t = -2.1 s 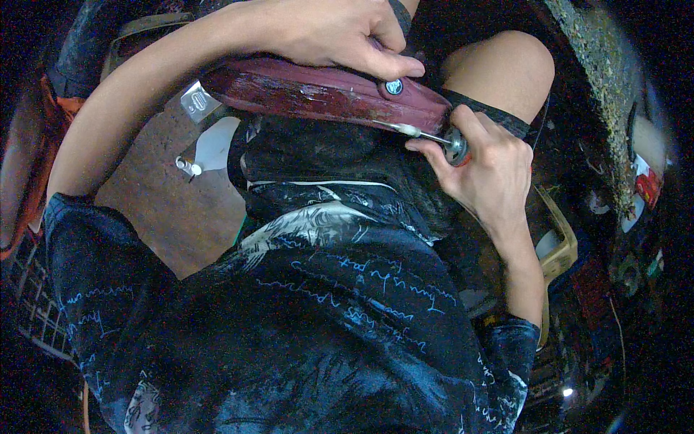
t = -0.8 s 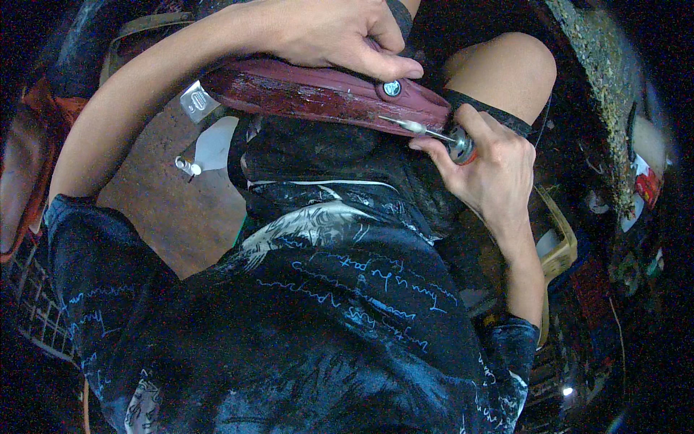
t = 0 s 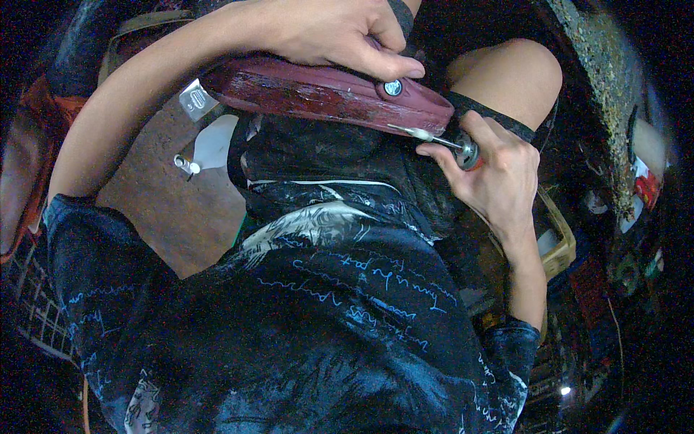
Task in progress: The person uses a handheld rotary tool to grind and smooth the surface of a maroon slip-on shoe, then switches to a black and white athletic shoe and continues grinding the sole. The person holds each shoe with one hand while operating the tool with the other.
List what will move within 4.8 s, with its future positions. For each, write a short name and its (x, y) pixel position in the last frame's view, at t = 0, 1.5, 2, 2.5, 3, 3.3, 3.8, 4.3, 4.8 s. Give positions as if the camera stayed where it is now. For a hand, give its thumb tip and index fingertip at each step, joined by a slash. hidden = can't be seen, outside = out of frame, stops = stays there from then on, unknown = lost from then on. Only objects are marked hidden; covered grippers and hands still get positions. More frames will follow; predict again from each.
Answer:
maroon clog shoe: (330, 94) (329, 94) (331, 97) (351, 73) (361, 80) (361, 81) (361, 82) (366, 81) (368, 80)
orange rotary tool: (465, 150) (466, 148) (469, 148) (484, 147) (480, 126) (474, 127) (466, 131) (459, 138) (462, 132)
left hand: (403, 74)/(339, 56) (407, 75)/(340, 56) (407, 72)/(340, 54) (419, 15)/(374, 21) (422, 15)/(374, 23) (422, 15)/(373, 24) (425, 15)/(380, 19) (430, 14)/(385, 16) (427, 10)/(377, 17)
right hand: (424, 149)/(463, 130) (421, 145)/(463, 128) (424, 144)/(470, 128) (431, 133)/(475, 125) (428, 105)/(474, 118) (423, 110)/(470, 119) (413, 116)/(460, 120) stops

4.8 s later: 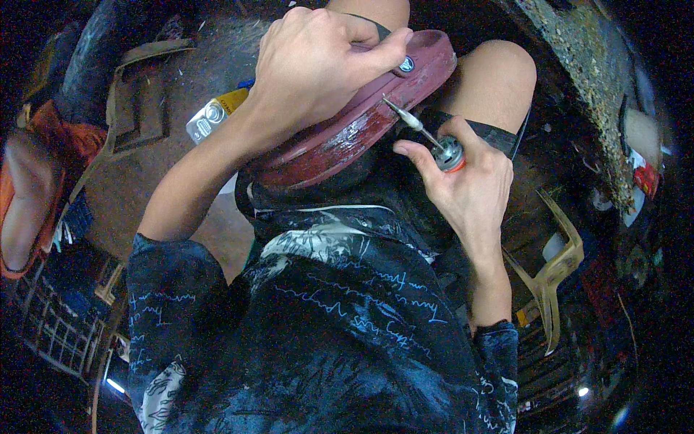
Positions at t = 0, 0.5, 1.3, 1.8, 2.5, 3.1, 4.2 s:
orange rotary tool: (449, 154) (460, 151) (446, 154) (455, 151) (462, 148) (453, 156) (464, 152)
right hand: (396, 145)/(445, 143) (406, 143)/(451, 141) (393, 149)/(440, 143) (403, 144)/(448, 141) (407, 140)/(455, 144) (400, 153)/(447, 144) (413, 144)/(457, 144)

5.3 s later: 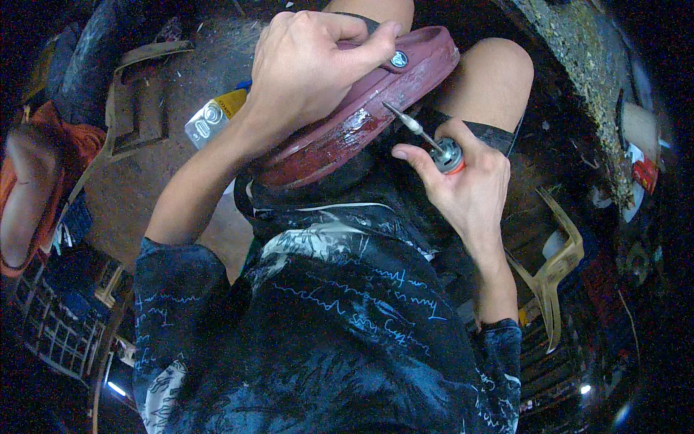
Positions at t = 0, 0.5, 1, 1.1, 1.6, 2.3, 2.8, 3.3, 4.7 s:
maroon clog shoe: (358, 111) (357, 111) (366, 100) (366, 100) (370, 101) (370, 101) (370, 103) stops
orange rotary tool: (448, 156) (457, 153) (465, 139) (462, 141) (456, 147) (463, 145) (466, 142) (458, 146) (454, 152)
left hand: (400, 39)/(359, 50) (401, 36)/(362, 46) (403, 28)/(366, 37) (404, 28)/(367, 38) (407, 29)/(372, 38) (407, 30)/(371, 42) (407, 32)/(368, 43) (409, 35)/(371, 42) (413, 37)/(375, 42)
right hand: (396, 149)/(442, 145) (404, 145)/(448, 144) (412, 130)/(457, 138) (411, 131)/(456, 138) (406, 141)/(447, 141) (411, 138)/(456, 141) (416, 136)/(457, 139) (406, 144)/(449, 141) (401, 151)/(444, 143)

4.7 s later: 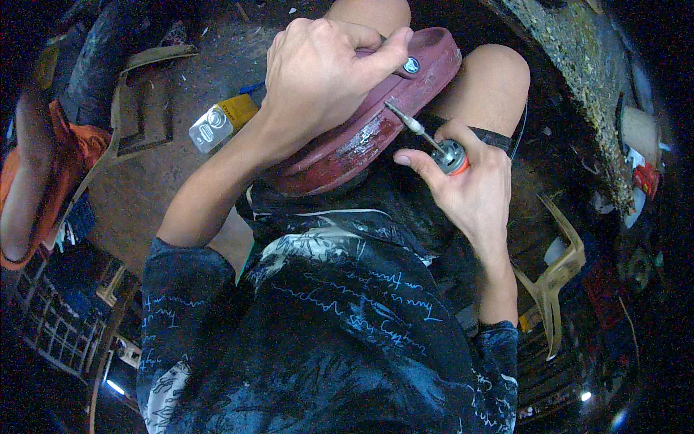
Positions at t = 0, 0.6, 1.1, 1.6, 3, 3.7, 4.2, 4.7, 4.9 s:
maroon clog shoe: (365, 116) (386, 112) (419, 130) (443, 129) (551, 237) (551, 237) (551, 237) (551, 237) (552, 201)
orange rotary tool: (451, 158) (491, 164) (513, 151) (536, 159) (485, 161) (514, 169) (511, 174) (505, 163) (498, 153)
left hand: (409, 45)/(374, 49) (403, 30)/(377, 52) (403, 63)/(387, 78) (418, 57)/(402, 64) outside outside outside outside (392, 208)/(378, 113)
right hand: (398, 157)/(442, 150) (460, 126)/(469, 126) (481, 181)/(525, 93) (497, 180)/(558, 108) (434, 187)/(534, 119) (456, 181)/(555, 130) (460, 185)/(552, 138) (449, 182)/(539, 124) (446, 171)/(532, 115)

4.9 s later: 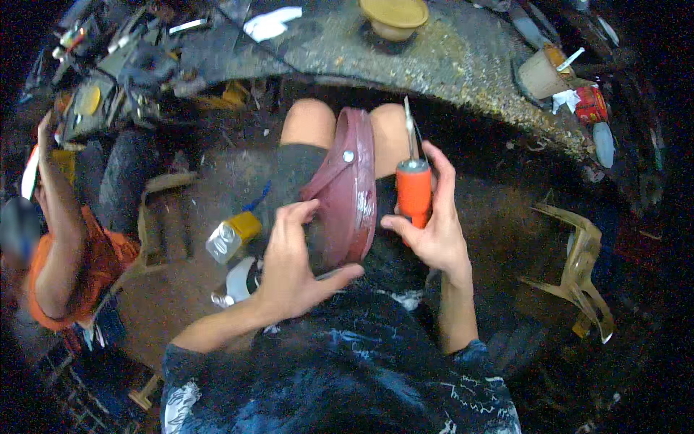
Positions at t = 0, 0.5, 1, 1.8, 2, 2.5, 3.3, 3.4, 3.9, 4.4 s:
maroon clog shoe: (344, 190) (303, 209) (281, 183) (249, 163) (249, 164) (251, 166) (262, 163) stops
orange rotary tool: (413, 188) (406, 183) (399, 200) (385, 191) (383, 195) (383, 200) (398, 193) stops
left hand: (349, 260)/(313, 198) (334, 235)/(304, 189) (301, 230)/(292, 173) (272, 225)/(271, 170) (273, 224)/(272, 169) (278, 224)/(277, 169) (304, 223)/(281, 172) stops
right hand: (381, 220)/(426, 144) (374, 212)/(414, 137) (376, 217)/(390, 182) (349, 203)/(393, 188) (346, 207)/(389, 188) (351, 214)/(385, 191) (359, 201)/(395, 190) (354, 197)/(393, 188) (350, 206)/(392, 194) (352, 203)/(391, 191)

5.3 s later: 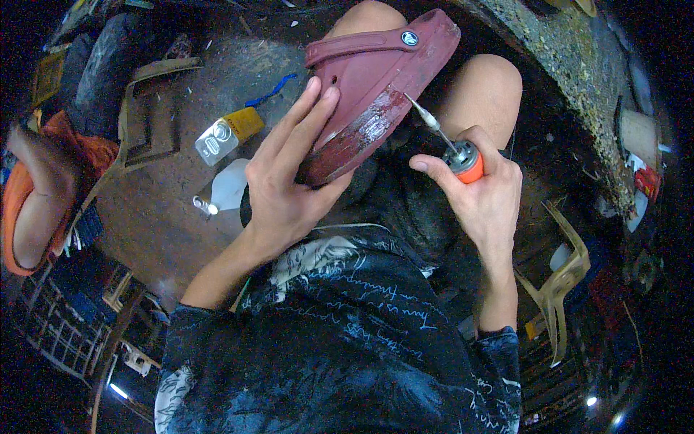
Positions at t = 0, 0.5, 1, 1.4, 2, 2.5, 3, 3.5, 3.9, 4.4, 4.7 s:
orange rotary tool: (464, 162) (459, 169) (452, 181) (471, 156) (457, 161) (465, 160) (460, 164) (462, 157) (462, 164) (451, 171) (460, 166)
left hand: (346, 160)/(333, 86) (348, 159)/(338, 87) (348, 161)/(343, 90) (318, 157)/(339, 82) (324, 158)/(344, 83) (311, 157)/(344, 83) (313, 154)/(344, 83) (323, 156)/(346, 85) (322, 157)/(347, 87) (325, 157)/(353, 88) (327, 158)/(353, 88)
right hand: (411, 159)/(460, 160) (406, 172)/(461, 169) (401, 186)/(450, 167) (418, 153)/(465, 157) (402, 162)/(454, 159) (412, 160)/(463, 159) (405, 168)/(458, 165) (404, 159)/(456, 158) (405, 168)/(459, 161) (398, 182)/(446, 162) (406, 176)/(453, 159)

